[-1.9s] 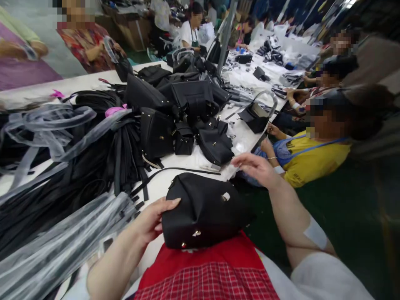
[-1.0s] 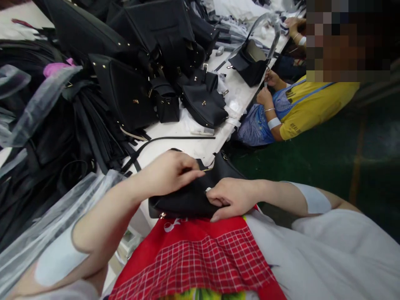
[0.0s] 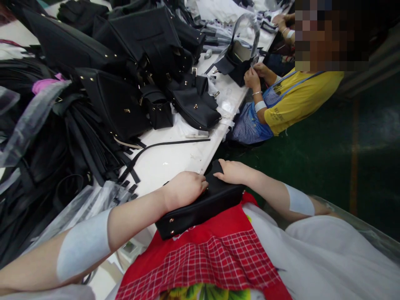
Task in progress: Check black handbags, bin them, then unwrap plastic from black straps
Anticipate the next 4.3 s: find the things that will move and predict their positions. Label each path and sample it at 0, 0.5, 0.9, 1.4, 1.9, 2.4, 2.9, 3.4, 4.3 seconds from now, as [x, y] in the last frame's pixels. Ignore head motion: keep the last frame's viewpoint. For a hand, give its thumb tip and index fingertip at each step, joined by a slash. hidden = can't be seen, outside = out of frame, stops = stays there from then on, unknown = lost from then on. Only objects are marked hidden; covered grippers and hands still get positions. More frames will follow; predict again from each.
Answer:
black handbag with gold clasp: [201, 202] [201, 201] [202, 198] [197, 190] [195, 190] [197, 188] [202, 185] [200, 184] [198, 177]
left hand: [205, 187]/[202, 190] [199, 177]/[197, 180] [190, 173]/[192, 173] [160, 160]/[162, 160] [138, 202]/[135, 211] [164, 192]/[160, 186] [169, 182]/[168, 189] [171, 179]/[169, 181] [164, 173]/[160, 170]
right hand: [215, 174]/[220, 166] [215, 174]/[220, 166] [216, 175]/[221, 166] [211, 182]/[203, 182] [205, 180]/[200, 180] [206, 179]/[202, 180] [210, 177]/[205, 180] [208, 176]/[204, 180] [219, 185]/[214, 180]

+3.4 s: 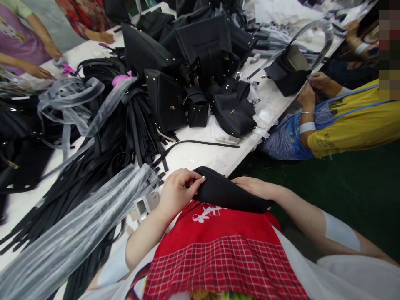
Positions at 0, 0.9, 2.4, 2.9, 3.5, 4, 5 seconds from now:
black handbag with gold clasp: [226, 191] [225, 183] [219, 176] [218, 176] [224, 164] [206, 157] [203, 165]
left hand: [203, 179]/[200, 181] [197, 172]/[193, 168] [214, 183]/[211, 185] [221, 199]/[221, 201] [197, 187]/[195, 193] [172, 179]/[175, 178] [172, 170]/[175, 167]
right hand: [235, 185]/[228, 187] [246, 198]/[239, 191] [216, 168]/[214, 174] [215, 168]/[214, 173] [221, 156]/[223, 164] [211, 177]/[214, 177] [203, 150]/[203, 149]

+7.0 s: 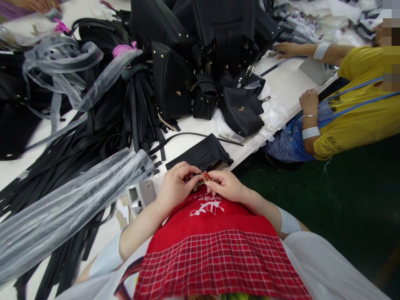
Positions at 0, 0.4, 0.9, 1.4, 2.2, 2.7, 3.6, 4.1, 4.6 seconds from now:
black handbag with gold clasp: [201, 158] [202, 156] [202, 157] [205, 156] [207, 158] [206, 156] [196, 164] [197, 157] [199, 150]
left hand: [200, 175]/[199, 174] [200, 175]/[198, 177] [204, 178]/[204, 182] [197, 172]/[198, 174] [197, 170]/[199, 166] [197, 172]/[198, 174] [143, 168]/[143, 168] [144, 160]/[144, 167] [151, 164]/[153, 170]
right hand: [206, 183]/[207, 188] [206, 183]/[206, 187] [205, 182]/[210, 187] [200, 180]/[202, 183] [202, 174]/[200, 176] [204, 179]/[204, 183] [205, 171]/[215, 171] unknown

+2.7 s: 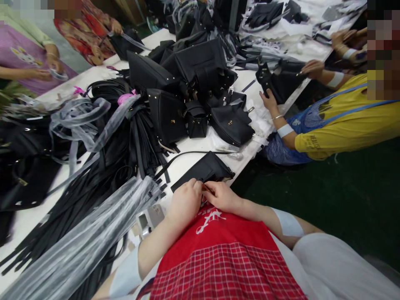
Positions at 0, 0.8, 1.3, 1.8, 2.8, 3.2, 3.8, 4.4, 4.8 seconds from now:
black handbag with gold clasp: [203, 172] [196, 180] [197, 173] [197, 167] [185, 182] [186, 180] [193, 190] [192, 198] [190, 196]
left hand: [197, 188]/[199, 190] [149, 192]/[149, 193] [149, 186]/[150, 191] [155, 188]/[158, 193] [167, 171]/[166, 169] unknown
right hand: [205, 193]/[205, 197] [206, 186]/[215, 184] unknown

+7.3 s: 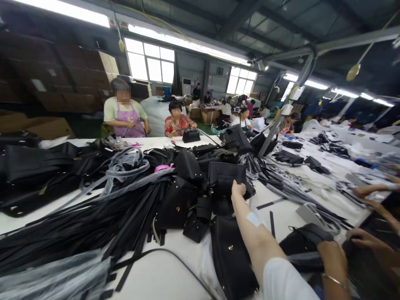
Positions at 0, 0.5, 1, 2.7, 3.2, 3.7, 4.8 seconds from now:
black handbag with gold clasp: [227, 182] [221, 181] [220, 186] hidden hidden hidden hidden
right hand: [232, 176]/[234, 178] [229, 161]/[232, 163] [214, 164]/[217, 164] [169, 194]/[171, 196] [109, 223]/[106, 225] outside outside

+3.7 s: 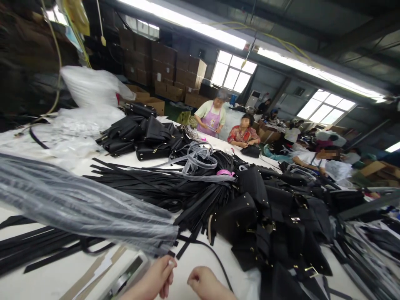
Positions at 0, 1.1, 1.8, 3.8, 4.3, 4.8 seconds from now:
left hand: [177, 262]/[175, 268] outside outside unknown
right hand: [192, 284]/[187, 286] outside [151, 284]/[149, 288] unknown

